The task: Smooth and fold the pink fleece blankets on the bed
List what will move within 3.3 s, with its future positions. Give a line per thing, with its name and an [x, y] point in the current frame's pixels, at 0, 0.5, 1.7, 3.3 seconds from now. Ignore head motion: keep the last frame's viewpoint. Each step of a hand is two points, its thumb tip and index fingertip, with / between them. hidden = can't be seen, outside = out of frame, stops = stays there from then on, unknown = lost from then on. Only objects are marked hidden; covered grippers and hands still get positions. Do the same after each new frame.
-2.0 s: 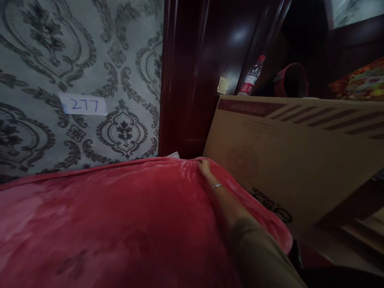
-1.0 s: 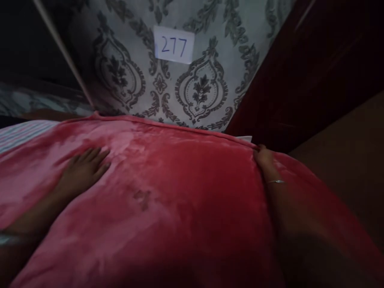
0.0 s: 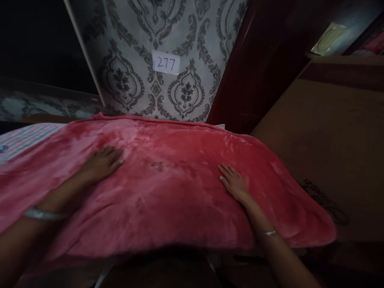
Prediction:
left hand: [121, 160]/[121, 152] [117, 179]/[118, 168] unknown
right hand: [219, 175]/[217, 167] [223, 178]/[220, 169] [223, 179]/[220, 170] [218, 182]/[211, 182]

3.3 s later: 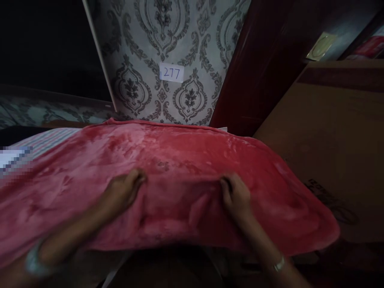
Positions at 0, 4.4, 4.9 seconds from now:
pink fleece blanket: [171, 180] [164, 177] [166, 172]
right hand: [222, 177]/[215, 179] [239, 183]/[238, 171] [285, 203]/[287, 202]

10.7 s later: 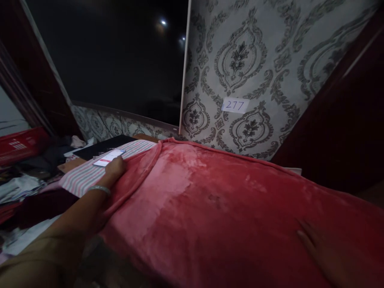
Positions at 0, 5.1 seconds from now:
left hand: [125, 163]/[122, 164] [170, 148]/[167, 148]

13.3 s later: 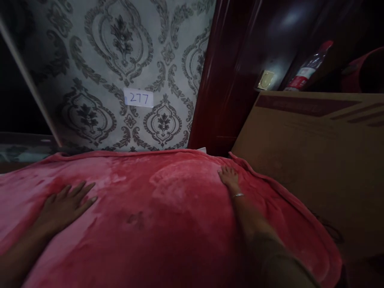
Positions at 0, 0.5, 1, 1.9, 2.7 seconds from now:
left hand: [89, 199]/[93, 186] [95, 196]/[94, 185] [167, 191]/[170, 181] unknown
right hand: [220, 171]/[223, 167] [180, 188]/[180, 178] stops

